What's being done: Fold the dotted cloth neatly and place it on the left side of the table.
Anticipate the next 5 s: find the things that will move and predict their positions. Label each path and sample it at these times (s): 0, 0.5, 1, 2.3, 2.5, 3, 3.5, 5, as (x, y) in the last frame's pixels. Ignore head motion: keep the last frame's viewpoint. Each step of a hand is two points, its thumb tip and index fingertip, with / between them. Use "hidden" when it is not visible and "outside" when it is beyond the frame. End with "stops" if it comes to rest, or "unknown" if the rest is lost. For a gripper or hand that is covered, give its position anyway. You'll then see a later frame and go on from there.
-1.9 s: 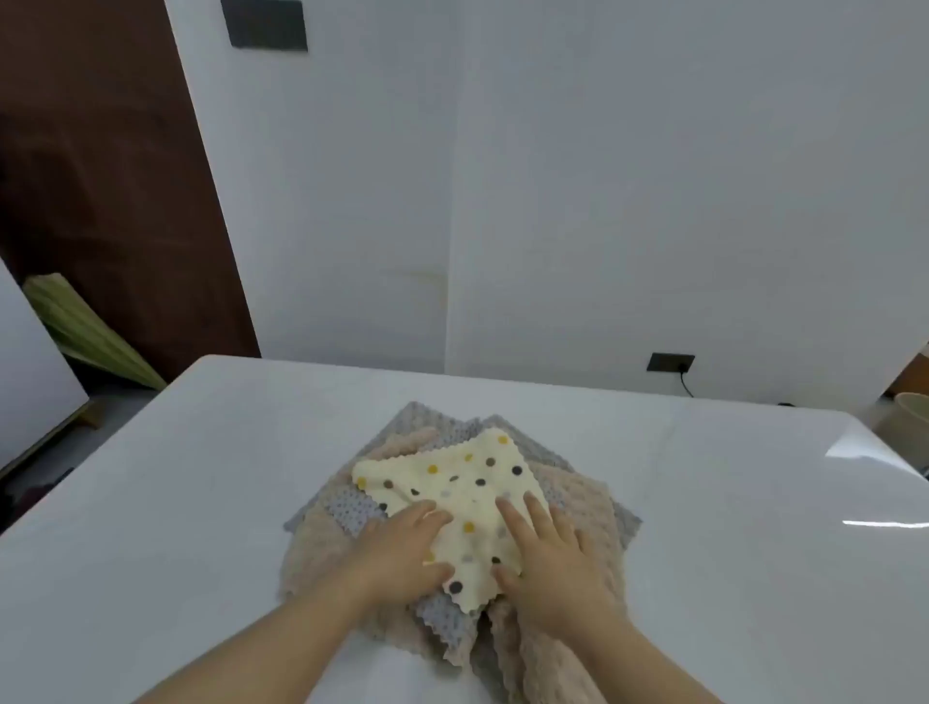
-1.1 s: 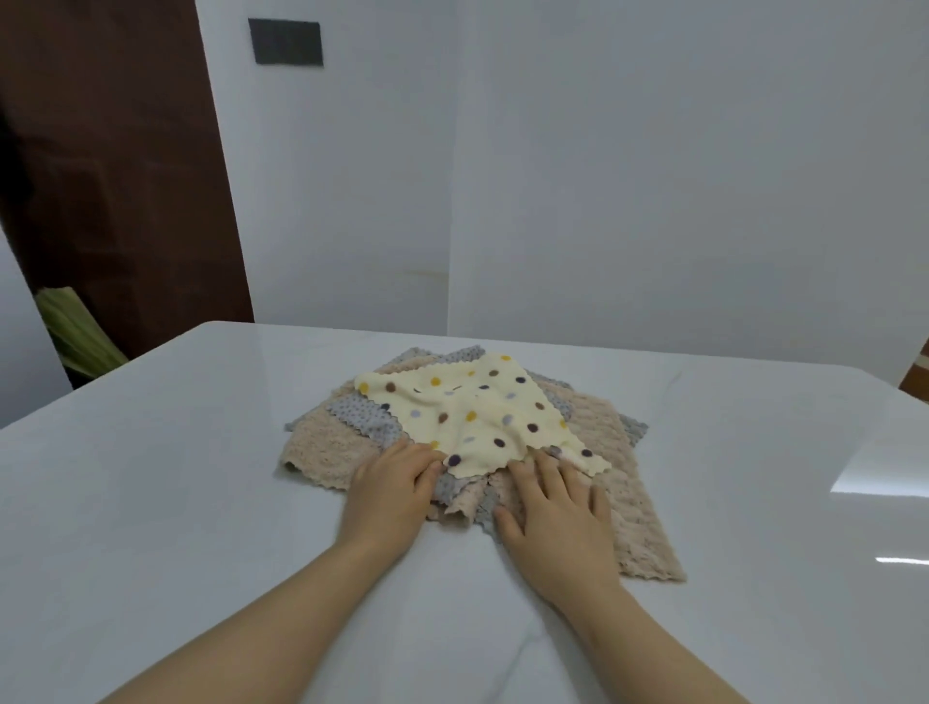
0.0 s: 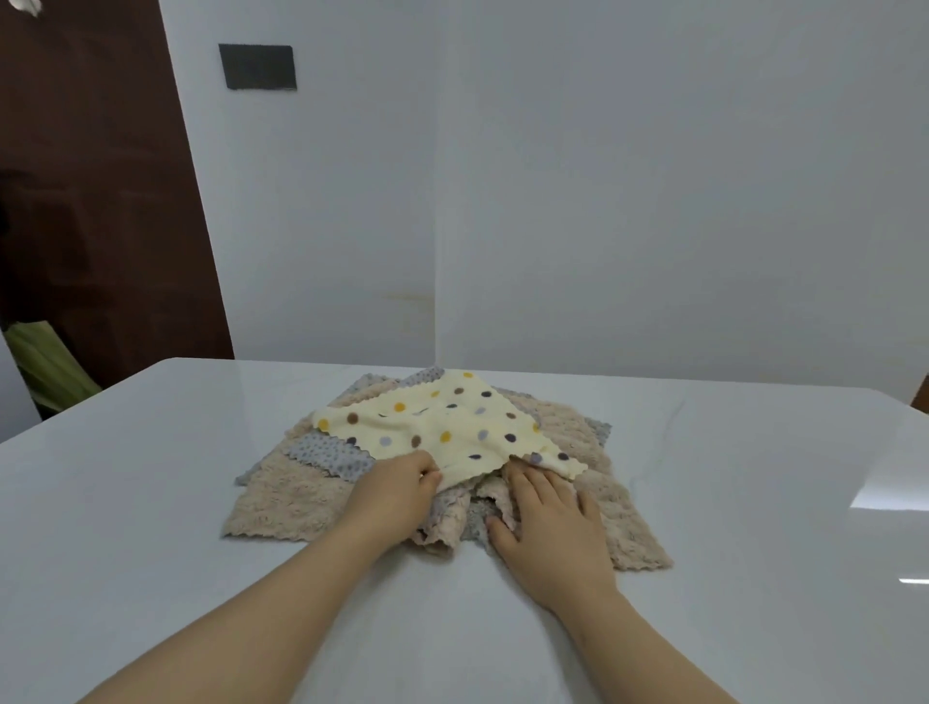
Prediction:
cream polka-dot cloth: (450, 428) (445, 438) (361, 580) outside outside outside outside outside
left hand: (435, 462)/(435, 480) (379, 419)/(394, 439) (286, 659)/(311, 676) (302, 694)/(323, 614) (308, 643)/(319, 558) (308, 690)/(311, 596) (326, 665)/(328, 582) outside
right hand: (495, 513)/(503, 453) (497, 539)/(510, 478) (465, 701)/(449, 647) outside (440, 640)/(460, 575) (449, 651)/(472, 572) (444, 679)/(460, 597) outside

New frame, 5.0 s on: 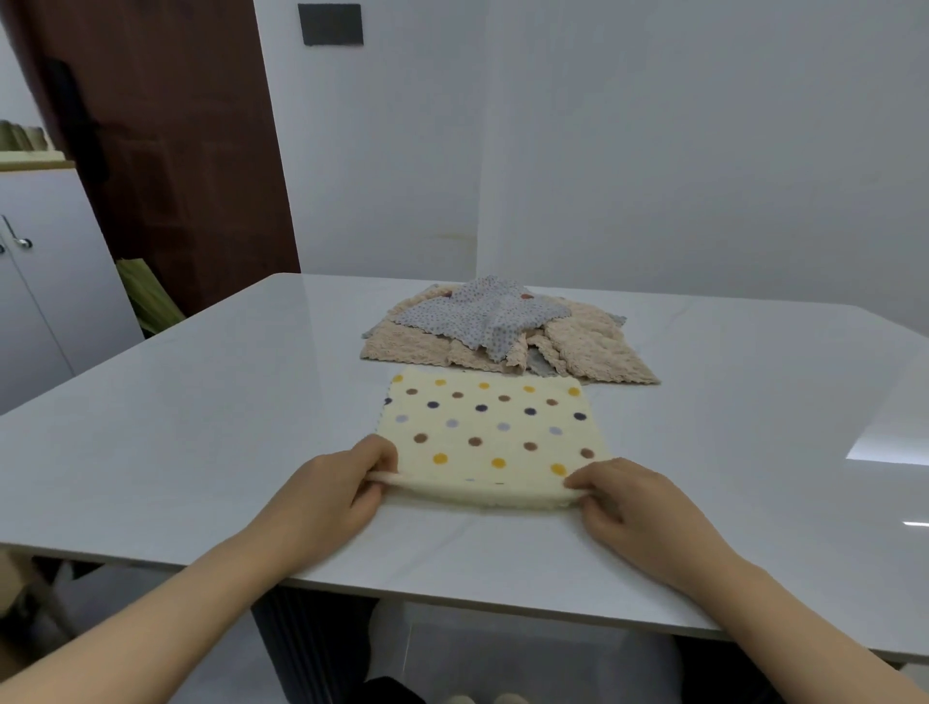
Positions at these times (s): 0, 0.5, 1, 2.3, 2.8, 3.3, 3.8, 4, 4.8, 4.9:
cream polka-dot cloth: (486, 446) (490, 436) (493, 422) (484, 413) (483, 405) (484, 411) (490, 426) (490, 425) (481, 416) (481, 415)
left hand: (393, 477)/(395, 467) (409, 443)/(419, 436) (408, 390)/(411, 397) (407, 367)/(407, 356) (407, 350)/(411, 346) (409, 375)/(416, 363) (425, 384)/(415, 381) (421, 377)/(410, 379) (412, 366)/(405, 369) (411, 366)/(404, 369)
right hand: (583, 488)/(561, 479) (557, 493)/(546, 446) (587, 407)/(583, 411) (570, 370)/(566, 370) (569, 370)/(568, 373) (568, 377)/(560, 377) (565, 387)/(559, 383) (566, 385)/(559, 383) (561, 376)/(556, 378) (565, 367)/(559, 368)

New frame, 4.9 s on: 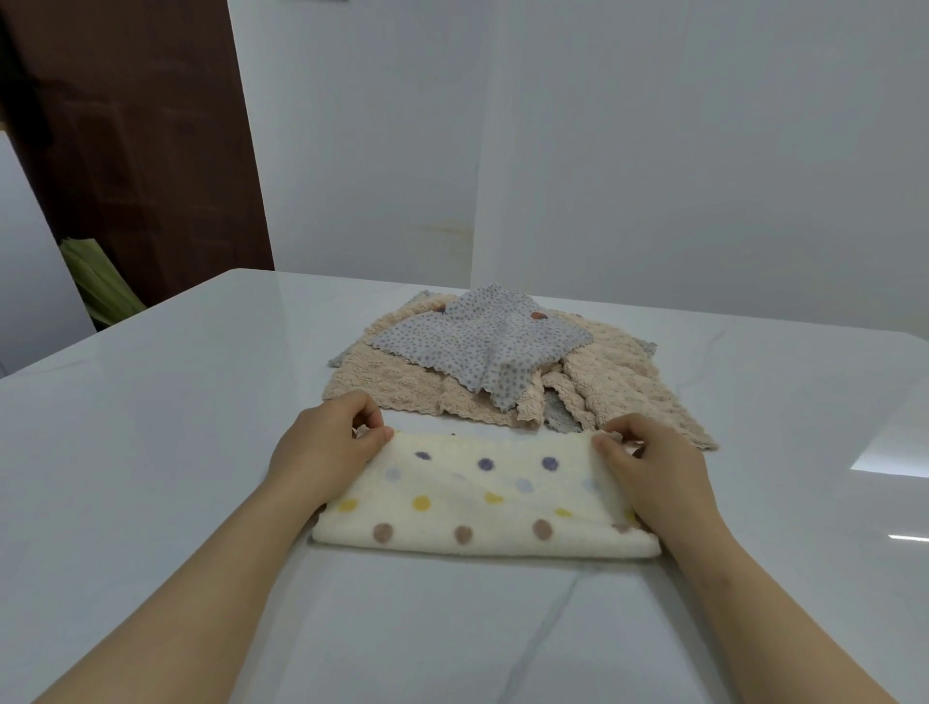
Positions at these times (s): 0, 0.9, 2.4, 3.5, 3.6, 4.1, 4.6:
cream polka-dot cloth: (483, 495) (493, 494) (464, 492) (457, 493) (458, 494) (448, 494) (279, 466)
left hand: (389, 420)/(379, 429) (519, 500)/(511, 442) (409, 457)/(422, 458) (436, 495)/(393, 437) (438, 491)/(390, 444) (411, 473)/(398, 463) (179, 429)/(196, 416)
right hand: (600, 431)/(592, 433) (587, 473)/(613, 491) (507, 457)/(495, 447) (491, 471)/(519, 465) (494, 469)/(518, 475) (498, 471)/(519, 463) (321, 445)/(320, 415)

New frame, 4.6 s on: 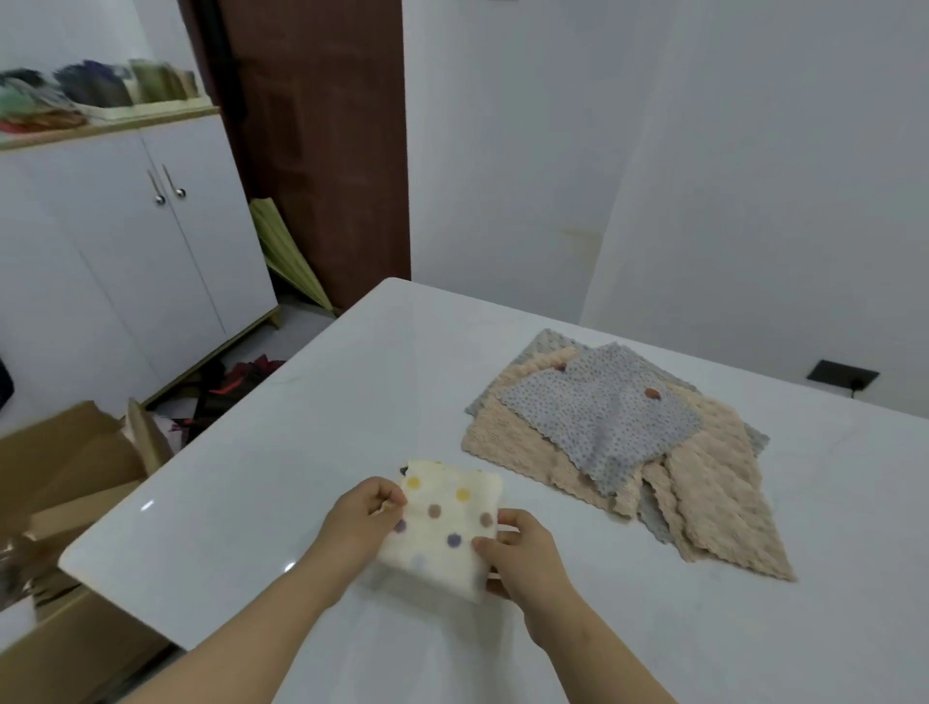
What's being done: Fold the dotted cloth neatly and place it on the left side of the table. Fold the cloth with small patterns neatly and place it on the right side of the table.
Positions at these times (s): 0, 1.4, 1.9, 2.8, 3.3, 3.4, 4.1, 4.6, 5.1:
cream polka-dot cloth: (441, 525) (321, 380) (323, 376) (316, 373) stops
gray small-patterned cloth: (604, 412) (604, 412) (604, 412) (600, 403) (598, 414) (597, 411) (589, 482) (572, 576) (576, 577)
left hand: (394, 507)/(406, 507) (289, 366)/(307, 346) (297, 346)/(312, 336) (540, 424)/(557, 416) (558, 444)/(565, 438) (557, 441)/(560, 440) (533, 539)/(542, 524) (469, 626)/(506, 622) (475, 645)/(507, 643)
right hand: (478, 541)/(479, 521) (338, 381)/(339, 368) (343, 372)/(343, 369) (571, 462)/(576, 449) (592, 466)/(588, 463) (594, 463)/(590, 464) (616, 557)/(607, 550) (655, 673)/(636, 648) (681, 691)/(654, 671)

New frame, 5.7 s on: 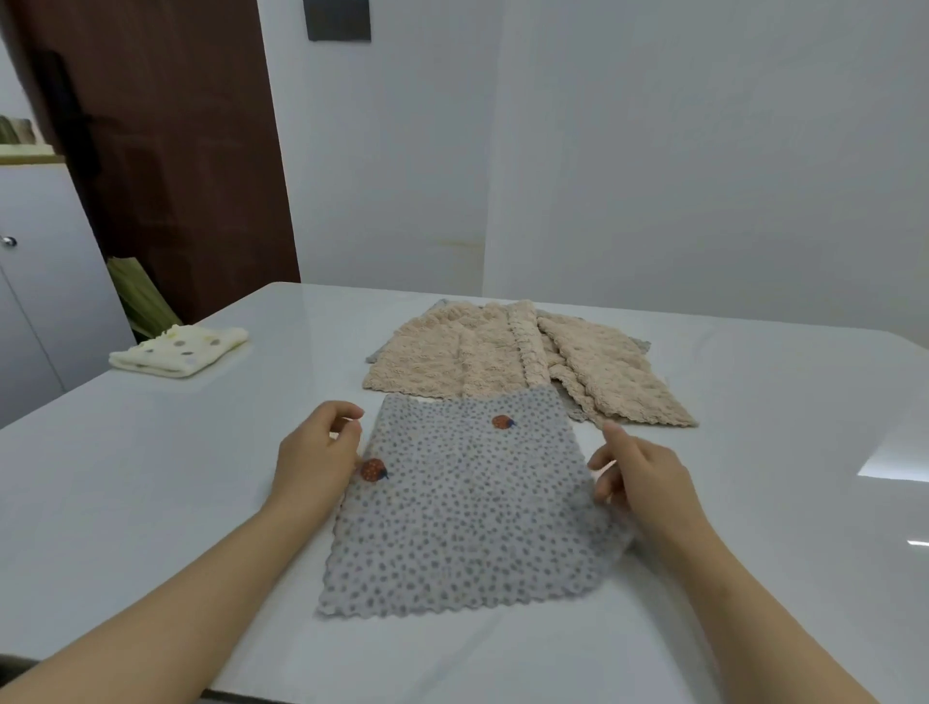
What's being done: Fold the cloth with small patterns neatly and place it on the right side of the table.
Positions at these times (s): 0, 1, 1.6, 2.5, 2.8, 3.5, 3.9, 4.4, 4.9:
gray small-patterned cloth: (473, 501) (474, 500) (476, 469) (482, 463) (479, 462) (481, 466) (482, 458) (481, 465) (479, 466)
left hand: (351, 415)/(366, 409) (372, 406)/(390, 399) (396, 414)/(395, 364) (402, 451)/(420, 434) (406, 529)/(406, 526) (379, 512)/(382, 519) (371, 515)/(380, 508) (350, 521)/(375, 505) (354, 505)/(365, 517)
right hand: (600, 424)/(589, 472) (556, 438)/(523, 421) (537, 408)/(550, 357) (573, 438)/(567, 442) (554, 544)/(571, 544) (592, 547)/(587, 555) (596, 518)/(588, 514) (597, 548)/(581, 525) (582, 526)/(587, 542)

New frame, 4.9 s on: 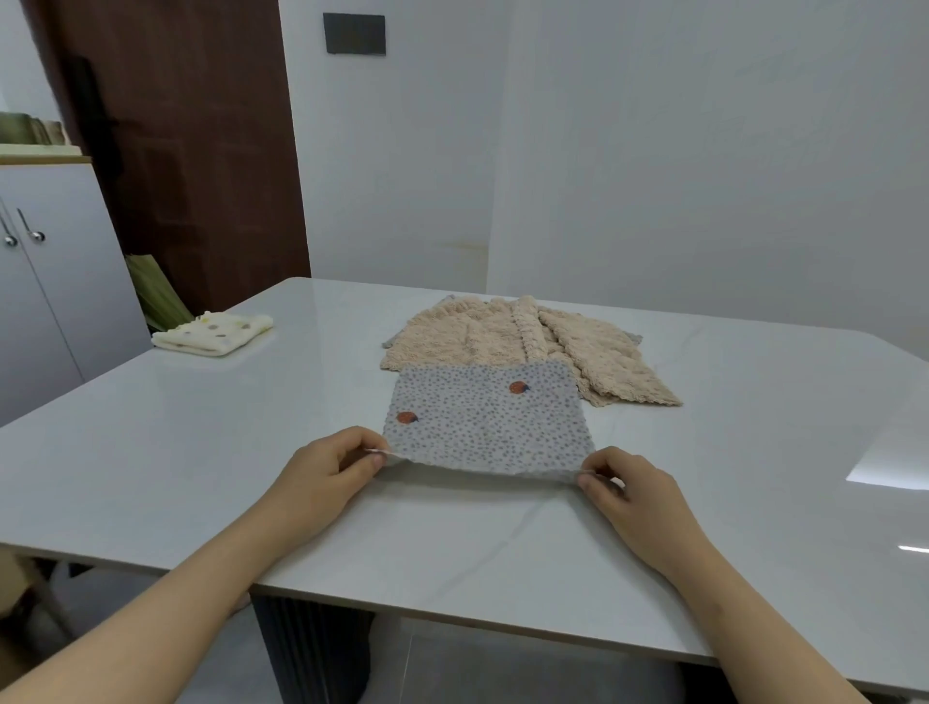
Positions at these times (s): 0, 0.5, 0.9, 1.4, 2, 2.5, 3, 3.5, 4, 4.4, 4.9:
gray small-patterned cloth: (488, 422) (485, 433) (477, 470) (477, 440) (473, 443) (472, 442) (470, 439) (470, 437) (468, 437) (477, 433) (499, 423)
left hand: (382, 452)/(392, 460) (382, 450)/(392, 455) (372, 449)/(380, 456) (385, 384)/(384, 395) (384, 392)/(387, 397) (387, 392)/(391, 399) (380, 388)/(388, 388) (377, 390)/(389, 389) (381, 386)/(379, 367) (490, 430)/(480, 388) (512, 411)/(494, 380)
right hand: (574, 474)/(577, 482) (586, 474)/(582, 481) (578, 486)/(585, 502) (566, 393)/(561, 399) (547, 394)/(546, 398) (542, 393)/(544, 395) (544, 389)/(541, 391) (541, 389)/(541, 392) (537, 392)/(549, 400) (536, 402)/(556, 370) (566, 392)/(577, 347)

